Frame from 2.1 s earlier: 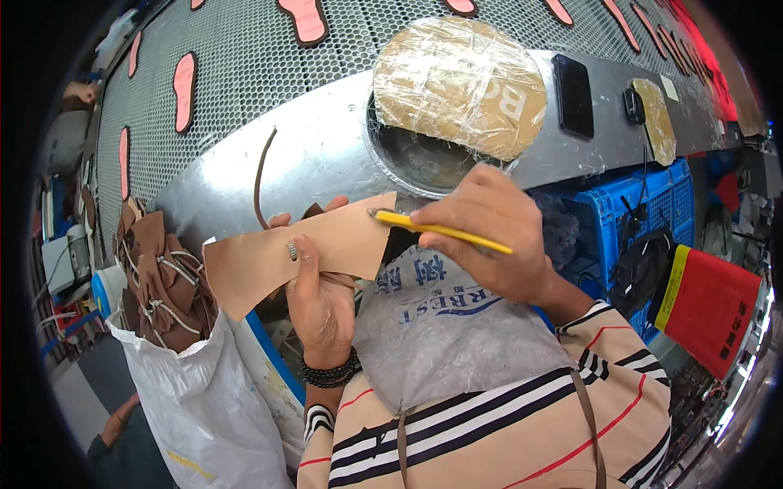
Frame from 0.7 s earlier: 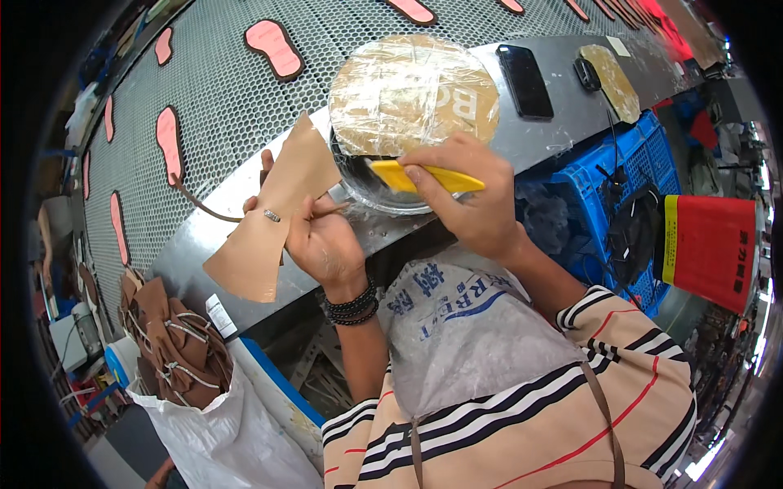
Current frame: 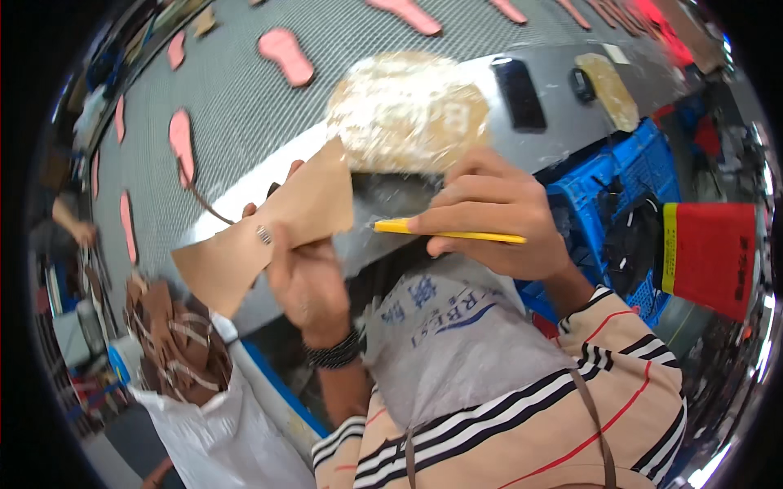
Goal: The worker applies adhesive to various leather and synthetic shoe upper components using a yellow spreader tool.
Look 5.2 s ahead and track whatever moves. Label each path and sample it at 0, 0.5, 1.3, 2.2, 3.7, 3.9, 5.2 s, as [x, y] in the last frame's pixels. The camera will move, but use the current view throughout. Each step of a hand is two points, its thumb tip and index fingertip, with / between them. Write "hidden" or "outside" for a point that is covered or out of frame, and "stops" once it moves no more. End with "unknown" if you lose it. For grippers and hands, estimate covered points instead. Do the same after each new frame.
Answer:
yellow glue spreader brush: [447, 231] [603, 165] [583, 189] [612, 192] [183, 299] [200, 290] [407, 197]
tan leather shoe upper: [267, 232] [527, 21] hidden hidden hidden hidden hidden
tan leather shoe upper: hidden hidden hidden hidden [170, 322] [254, 262] [286, 341]
left hand: [274, 224]/[255, 198] [523, 45]/[529, 38] [376, 92]/[330, 1] [178, 357]/[167, 359] [159, 351]/[152, 333] [182, 358]/[166, 346] [295, 332]/[298, 311]
right hand: [431, 259]/[423, 222] [594, 165]/[599, 154] [532, 167]/[528, 155] [590, 158]/[571, 159] [180, 323]/[195, 316] [246, 258]/[245, 251] [418, 202]/[393, 186]

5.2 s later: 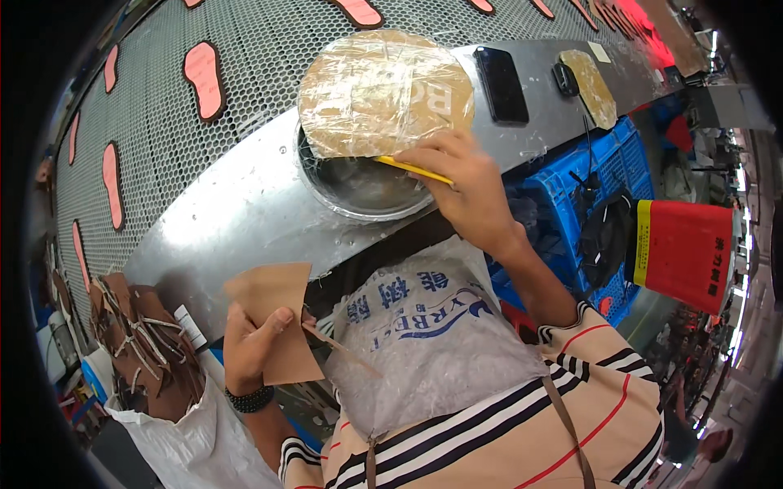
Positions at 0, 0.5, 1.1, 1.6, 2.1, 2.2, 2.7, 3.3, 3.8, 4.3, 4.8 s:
yellow glue spreader brush: [414, 169] [394, 181] [405, 163] [396, 190] [383, 185] [390, 182] [392, 174] [372, 186] [388, 168] [373, 229] [399, 268]
tan leather shoe upper: [276, 320] [322, 307] [316, 303] [311, 301] [275, 282] [279, 289] [298, 325] [259, 309] [266, 282] [247, 295] [249, 282]
left hand: [289, 309]/[287, 287] [332, 278]/[348, 274] [338, 267]/[344, 245] [333, 261]/[342, 240] [251, 247]/[250, 237] [252, 258]/[247, 246] [282, 333]/[274, 288] [260, 292]/[262, 273] [283, 289]/[267, 251] [262, 270]/[241, 254] [234, 269]/[256, 244]
right hand: [423, 175]/[401, 157] [393, 188]/[382, 175] [402, 173]/[392, 160] [403, 204]/[384, 193] [382, 191]/[368, 183] [389, 186]/[378, 176] [384, 183]/[379, 168] [368, 202]/[361, 189] [386, 167]/[380, 160] [370, 235]/[357, 216] [408, 278]/[389, 266]

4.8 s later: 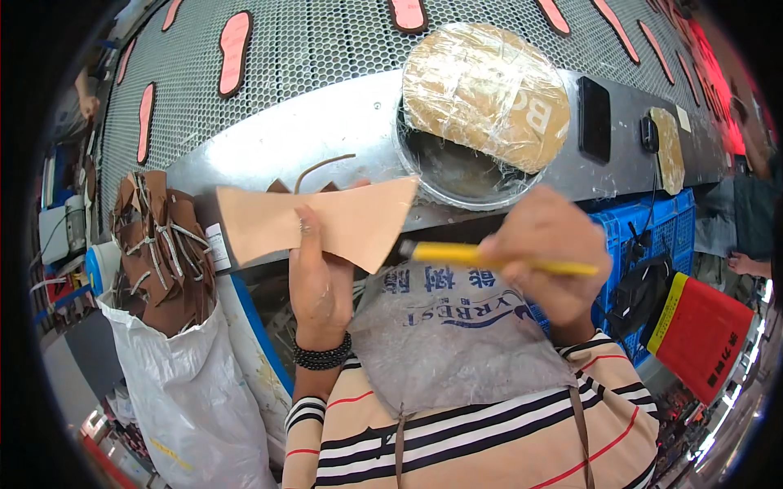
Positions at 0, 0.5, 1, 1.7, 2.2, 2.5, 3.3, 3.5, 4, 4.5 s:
yellow glue spreader brush: [495, 258] [484, 174] [511, 222] [639, 233] [655, 242] [634, 235] [525, 214] [448, 246] [315, 204] [375, 264]
tan leather shoe upper: [313, 222] [324, 166] [335, 146] [648, 61] [708, 89] hidden hidden hidden hidden hidden
tan leather shoe upper: hidden hidden hidden hidden hidden hidden [71, 263] [136, 205] [172, 254] [191, 337]
tan leather shoe upper: hidden hidden hidden hidden hidden hidden hidden [211, 220] [266, 226] [280, 234]
left hand: [302, 205]/[330, 187] [299, 160]/[321, 139] [276, 155]/[315, 120] [631, 50]/[630, 55] outside outside [77, 267]/[74, 249] [149, 194]/[145, 176] [169, 247]/[162, 225] [167, 322]/[168, 295]
right hand: [498, 270]/[489, 253] [483, 171]/[480, 156] [500, 206]/[497, 198] [640, 228]/[638, 222] [656, 239]/[656, 234] [640, 237]/[642, 228] [543, 208]/[534, 197] [433, 233]/[424, 229] [299, 225]/[309, 217] [357, 268]/[349, 251]

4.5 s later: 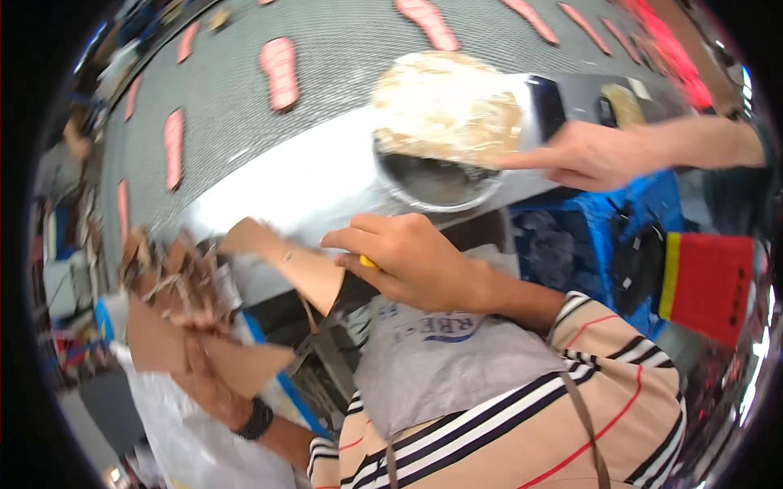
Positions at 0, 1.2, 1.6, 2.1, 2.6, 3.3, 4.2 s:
yellow glue spreader brush: [368, 260] [438, 177] [464, 173] [470, 197] [439, 185] [442, 174] [431, 194]
tan leather shoe upper: [206, 351] [356, 275] [359, 285] [362, 275] [328, 256] [355, 310] [294, 266]
left hand: [183, 334]/[184, 314] [384, 255]/[400, 256] [394, 262]/[403, 242] [395, 242]/[402, 226] [343, 229]/[317, 210] [343, 291]/[349, 262] [327, 261]/[307, 240]
right hand: [353, 266]/[345, 252] [448, 179]/[431, 169] [456, 189]/[447, 170] [472, 215]/[458, 202] [432, 189]/[431, 178] [437, 180]/[436, 170] [424, 199]/[419, 184]

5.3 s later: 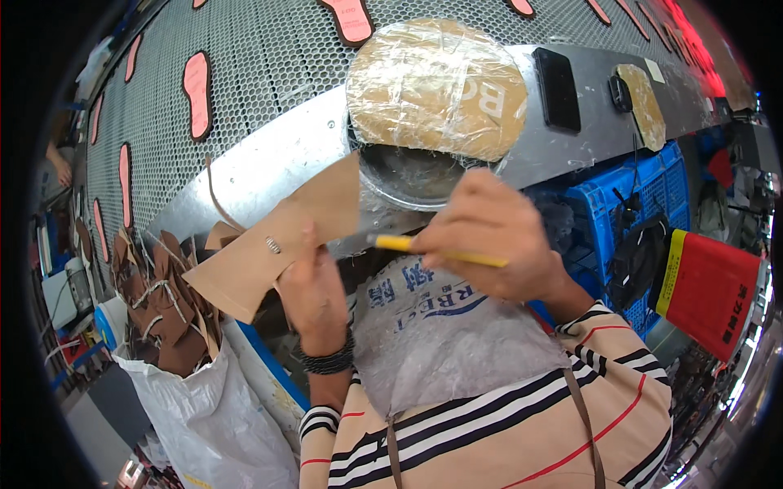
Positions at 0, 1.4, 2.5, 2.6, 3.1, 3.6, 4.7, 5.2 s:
yellow glue spreader brush: [440, 251] [595, 190] [593, 291] [531, 287] [421, 194] [410, 265] [460, 243] [369, 284]
tan leather shoe upper: [274, 244] outside hidden hidden hidden hidden hidden hidden
tan leather shoe upper: [225, 236] [225, 236] [225, 236] [225, 236] [276, 272] [281, 314] [422, 260] [321, 304]
white sack of leather pieces: [202, 410] [202, 410] [202, 410] [202, 410] [202, 410] [202, 410] [221, 442] [214, 444]
left hand: [302, 229]/[291, 207] outside [93, 295]/[76, 297] [191, 286]/[180, 286] [283, 269]/[261, 248] [262, 287]/[262, 270] [213, 440]/[196, 438] [249, 455]/[250, 457]
right hand: [429, 260]/[426, 242] [592, 181]/[594, 169] [610, 285]/[601, 278] [547, 280]/[534, 274] [420, 207]/[412, 184] [358, 268]/[350, 227] [422, 227]/[414, 215] [325, 279]/[325, 270]

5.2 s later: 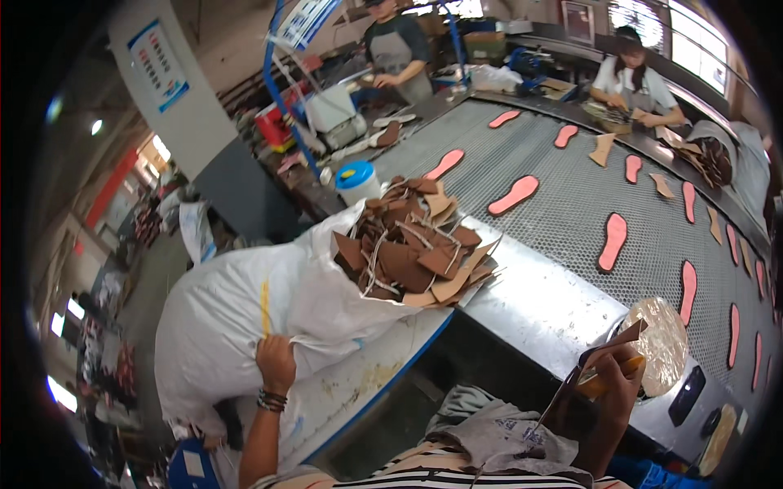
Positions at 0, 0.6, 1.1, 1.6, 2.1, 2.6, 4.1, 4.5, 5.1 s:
yellow glue spreader brush: [609, 377] [596, 363] [604, 346] [579, 395] [639, 412] [615, 373] [618, 369] [618, 362] [628, 365]
tan leather shoe upper: [587, 364] [568, 361] [581, 352] [564, 369] [559, 366] [553, 381] [559, 362] [551, 366] [537, 327]
white sack of leather pieces: [275, 300] [432, 293] stops
left hand: [290, 343]/[287, 344] [166, 340]/[147, 328] [279, 363]/[244, 342] [408, 367]/[386, 328] [568, 360]/[566, 357] [567, 386]/[565, 382] [569, 346]/[565, 328] [551, 367]/[553, 360] [542, 337]/[537, 325]
right hand: [601, 358]/[599, 357] [593, 339]/[589, 341] [598, 332]/[599, 321] [566, 378]/[561, 379] [645, 401]/[640, 398] [613, 378]/[618, 365] [617, 364]/[619, 360] [613, 361]/[617, 357] [623, 364]/[628, 357]

